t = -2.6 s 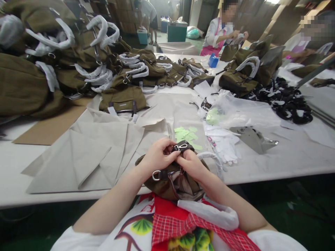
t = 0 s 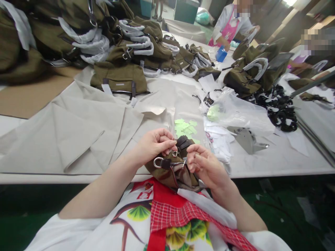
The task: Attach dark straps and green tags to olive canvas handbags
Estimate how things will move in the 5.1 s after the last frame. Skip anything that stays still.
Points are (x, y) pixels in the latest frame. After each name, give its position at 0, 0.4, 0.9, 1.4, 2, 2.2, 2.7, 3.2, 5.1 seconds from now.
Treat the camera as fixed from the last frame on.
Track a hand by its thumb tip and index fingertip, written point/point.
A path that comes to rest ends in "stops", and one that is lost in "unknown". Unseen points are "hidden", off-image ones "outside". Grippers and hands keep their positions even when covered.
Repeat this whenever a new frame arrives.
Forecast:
olive canvas handbag: (173, 171) (176, 171) (173, 173) (174, 172) (175, 172) (174, 173) (173, 174) (174, 175) (161, 144)
bundled black strap: (183, 143) (186, 146) hidden hidden hidden hidden hidden hidden (196, 123)
left hand: (180, 144)/(174, 142) (182, 148)/(179, 150) (184, 158)/(184, 154) (183, 155)/(182, 160) (184, 154)/(183, 160) (184, 154)/(182, 160) (183, 153)/(181, 159) (181, 153)/(180, 160) unknown
right hand: (192, 158)/(189, 152) (186, 153)/(187, 152) (185, 153)/(182, 156) (187, 157)/(182, 155) (187, 157)/(181, 153) (188, 156)/(182, 153) (188, 152)/(182, 154) (185, 153)/(183, 152) (188, 137)/(190, 125)

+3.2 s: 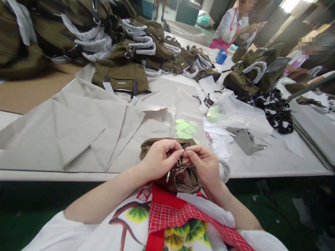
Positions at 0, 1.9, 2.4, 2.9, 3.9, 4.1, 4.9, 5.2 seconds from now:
olive canvas handbag: (176, 173) (165, 143) (175, 139) (167, 144) hidden hidden (169, 140) (169, 140)
bundled black strap: hidden (196, 123) (170, 118) (140, 112) stops
leopard-print charm with cord: hidden hidden hidden hidden hidden (211, 100) (187, 143) (176, 153)
leopard-print charm with cord: hidden hidden hidden hidden hidden hidden (198, 132) (207, 121)
right hand: (187, 151)/(184, 151) (189, 136)/(191, 124) (204, 123)/(205, 121) (185, 134)/(191, 126) unknown

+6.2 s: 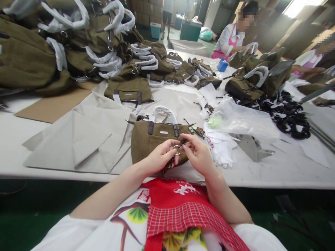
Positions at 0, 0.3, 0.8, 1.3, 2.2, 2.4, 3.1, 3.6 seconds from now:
olive canvas handbag: (156, 141) (156, 141) (156, 141) (156, 141) (156, 141) (161, 146) (159, 145) (154, 141)
leopard-print charm with cord: (172, 160) (173, 162) (186, 150) (195, 140) (191, 156) (185, 143) (182, 141) (177, 126)
left hand: (181, 149)/(181, 147) (183, 148)/(183, 136) (181, 147)/(185, 145) (195, 145)/(197, 144) (182, 130)/(184, 134) (175, 120)/(172, 121) (177, 120)/(172, 122) (173, 120)/(168, 121)
right hand: (186, 147)/(181, 139) (181, 151)/(180, 151) (193, 143)/(191, 146) (198, 141)/(193, 140) (190, 139)/(190, 149) (185, 130)/(185, 138) (182, 129)/(180, 135) (178, 125)/(176, 129)

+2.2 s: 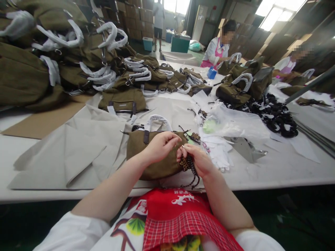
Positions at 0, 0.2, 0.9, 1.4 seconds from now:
olive canvas handbag: (155, 155) (157, 155) (154, 154) (149, 151)
leopard-print charm with cord: (186, 163) (180, 150) (178, 149) (172, 134)
left hand: (176, 138)/(178, 141) (169, 128)/(167, 129) (172, 127)/(167, 129) (168, 128)/(163, 129)
right hand: (184, 147)/(185, 156) (180, 138)/(180, 145) (177, 137)/(175, 142) (172, 132)/(171, 137)

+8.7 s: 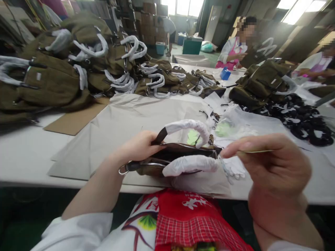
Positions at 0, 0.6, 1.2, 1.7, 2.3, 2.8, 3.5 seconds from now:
olive canvas handbag: (170, 164) (174, 167) (179, 174) (178, 168) (176, 165) (172, 163) (173, 164)
small green tag: (256, 151) (173, 145) (172, 156) hidden hidden hidden hidden
left hand: (167, 146)/(166, 150) (170, 143)/(172, 141) (172, 144)/(174, 139) (177, 148)/(176, 149) (167, 144)/(173, 142) (168, 140)/(174, 138) (170, 141)/(172, 140)
right hand: (233, 149)/(236, 143) (167, 155)/(168, 156) (166, 162)/(169, 161) (183, 147)/(186, 150) (171, 154)/(167, 152) (167, 146)/(165, 146) (174, 152)/(170, 149)

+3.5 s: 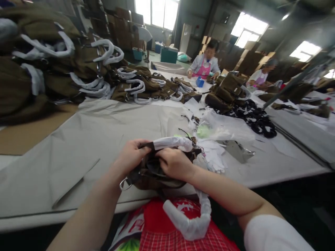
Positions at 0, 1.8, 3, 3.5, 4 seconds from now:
olive canvas handbag: (160, 173) (170, 166) hidden (152, 171) hidden
left hand: (155, 149)/(156, 148) (164, 167)/(163, 160) unknown
right hand: (159, 160)/(155, 157) (168, 154)/(173, 164) unknown

